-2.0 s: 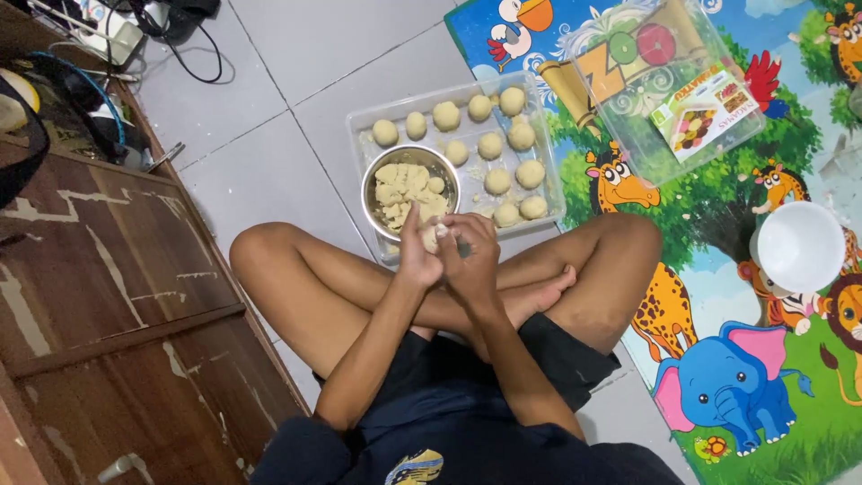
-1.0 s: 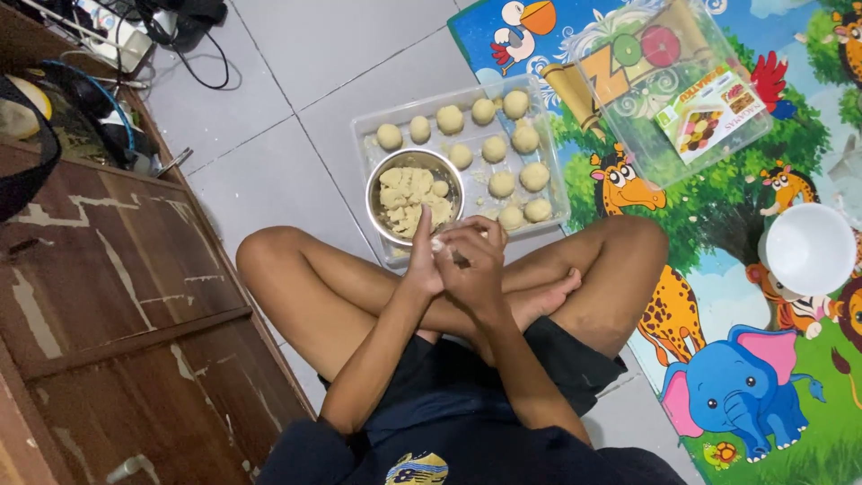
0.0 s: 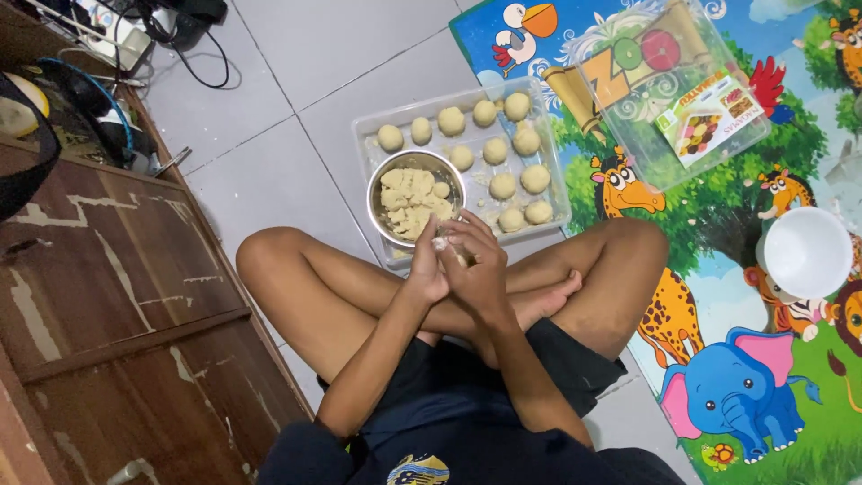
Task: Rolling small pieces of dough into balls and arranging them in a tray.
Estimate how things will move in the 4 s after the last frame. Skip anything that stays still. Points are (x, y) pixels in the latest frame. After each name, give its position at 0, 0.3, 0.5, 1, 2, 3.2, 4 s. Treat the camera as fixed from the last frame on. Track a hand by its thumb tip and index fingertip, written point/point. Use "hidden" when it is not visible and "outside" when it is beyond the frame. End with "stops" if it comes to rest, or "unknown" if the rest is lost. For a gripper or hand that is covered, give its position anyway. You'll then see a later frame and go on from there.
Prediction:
pale yellow dough ball: (446, 248) (413, 240) (459, 256) (450, 252) (453, 250) (421, 244) (447, 249)
left hand: (433, 214)/(461, 227) (397, 208)/(413, 232) (458, 236)/(461, 243) (437, 212)/(458, 234) (440, 219)/(466, 234) (401, 202)/(417, 237) (443, 218)/(465, 225)
right hand: (443, 243)/(443, 245) (459, 225)/(443, 221) (461, 225)/(454, 236) (440, 243)/(444, 247) (447, 237)/(448, 261) (462, 229)/(450, 226) (442, 245)/(443, 255)

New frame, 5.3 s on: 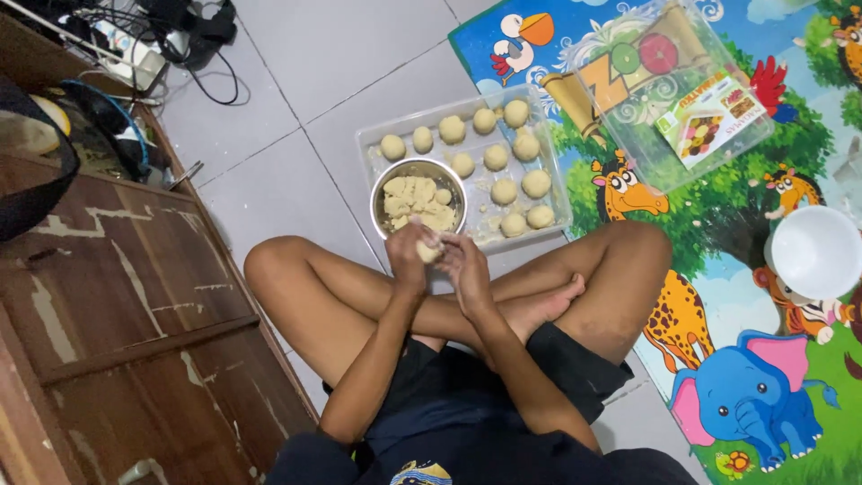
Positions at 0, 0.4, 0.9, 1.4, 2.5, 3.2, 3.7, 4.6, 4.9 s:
pale yellow dough ball: (428, 251) (470, 270) (417, 251) (479, 261) (487, 255) (466, 265) (448, 258) (452, 261) (418, 246)
left hand: (415, 219)/(424, 245) (442, 225)/(460, 233) (401, 214)/(410, 236) (430, 223)/(459, 232) (439, 225)/(462, 238) (451, 244)/(466, 257) (447, 221)/(455, 238) (449, 230)/(474, 247) (401, 215)/(417, 238)
right hand: (461, 234)/(442, 238) (480, 229)/(474, 257) (451, 240)/(436, 241) (489, 229)/(478, 250) (474, 236)/(470, 250) (475, 233)/(464, 243) (445, 253)/(446, 262) (443, 255)/(446, 267) (456, 234)/(442, 234)

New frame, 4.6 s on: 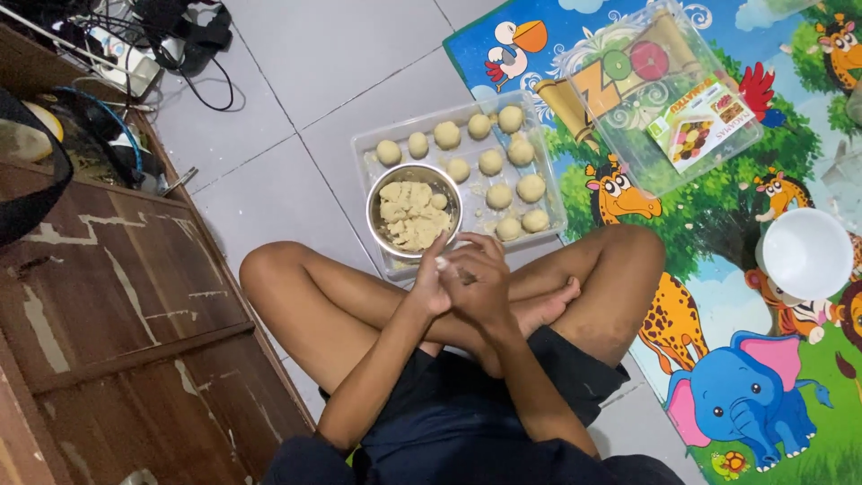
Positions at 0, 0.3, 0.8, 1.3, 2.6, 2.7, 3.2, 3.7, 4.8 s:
pale yellow dough ball: (448, 267) (414, 252) (492, 263) (425, 254) (460, 271) (469, 267) (421, 258) (472, 264) (482, 257)
left hand: (446, 235)/(471, 252) (398, 221)/(414, 244) (439, 232)/(472, 246) (418, 228)/(429, 250) (416, 222)/(435, 244) (415, 221)/(438, 228) (405, 220)/(417, 249) (423, 225)/(448, 230) (430, 226)/(458, 225)
right hand: (439, 261)/(443, 273) (453, 240)/(439, 240) (479, 239)/(473, 260) (453, 238)/(438, 246) (464, 240)/(459, 257) (472, 237)/(466, 254) (449, 250)/(447, 261) (478, 229)/(475, 250) (469, 238)/(466, 254)

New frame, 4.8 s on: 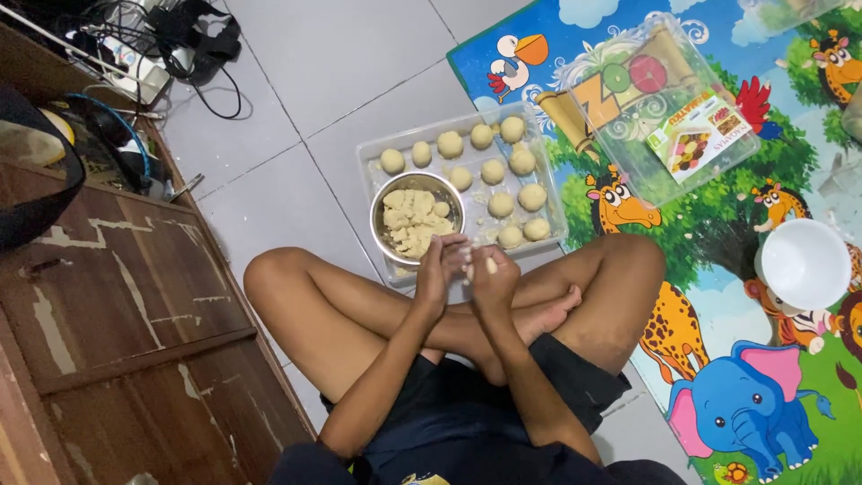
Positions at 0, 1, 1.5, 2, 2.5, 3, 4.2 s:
pale yellow dough ball: (486, 267) (484, 270) (434, 264) (484, 273) (452, 275) (454, 269) (430, 261)
left hand: (435, 236)/(462, 235) (427, 231)/(472, 239) (427, 231)/(433, 250) (448, 246)/(471, 261) (474, 268)/(469, 273) (446, 235)/(468, 248) (424, 235)/(433, 252)
right hand: (474, 248)/(470, 264) (489, 245)/(478, 256) (479, 249)/(453, 254) (471, 250)/(468, 274) (475, 248)/(446, 251) (444, 260)/(452, 283) (463, 247)/(446, 250)

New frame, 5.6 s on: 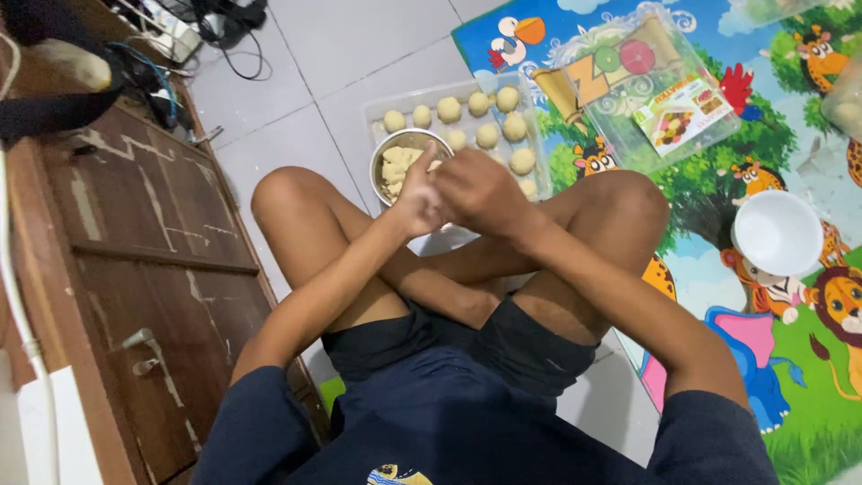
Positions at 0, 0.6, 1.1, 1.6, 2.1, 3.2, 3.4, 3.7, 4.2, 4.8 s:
pale yellow dough ball: hidden (450, 168) (439, 178) (460, 187) (431, 176) (420, 157) (457, 171) (438, 179) (432, 161) (427, 180)
left hand: (433, 155)/(457, 177) (452, 135)/(454, 157) (434, 148)/(454, 161) (436, 134)/(469, 149) (433, 164)/(436, 172) (415, 133)/(420, 148) (450, 150)/(459, 152) (424, 163)/(442, 174) (428, 137)/(444, 150) (423, 157)/(431, 181)
right hand: (428, 195)/(444, 191) (478, 130)/(446, 154) (431, 161)/(433, 167) (462, 151)/(449, 174) (437, 171)/(438, 170) (453, 158)/(433, 175) (457, 150)/(437, 168) (431, 162)/(431, 164) (457, 159)/(430, 181) (432, 164)/(431, 156)

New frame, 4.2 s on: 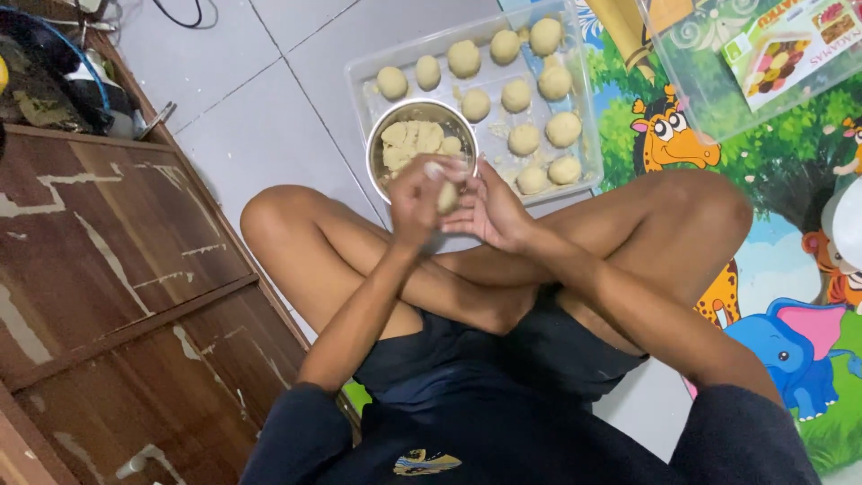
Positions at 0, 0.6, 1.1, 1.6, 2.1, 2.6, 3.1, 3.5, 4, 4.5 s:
pale yellow dough ball: (446, 197) (440, 199) (487, 192) (416, 181) (490, 184) (413, 182) (469, 194) (423, 179) (485, 191) (444, 195)
left hand: (440, 164)/(462, 176) (432, 155)/(444, 186) (441, 160)/(469, 161) (405, 140)/(420, 168) (419, 154)/(451, 151) (400, 141)/(416, 169) (430, 166)/(455, 175) (420, 152)/(426, 167) (432, 160)/(463, 167) (428, 161)/(461, 179)
right hand: (478, 160)/(442, 183) (447, 192)/(444, 182) (487, 146)/(473, 182) (463, 181)/(450, 168) (469, 169)/(468, 186) (470, 168)/(450, 170) (450, 185)/(455, 189) (485, 156)/(460, 157) (460, 176)/(461, 182) (489, 151)/(447, 172)

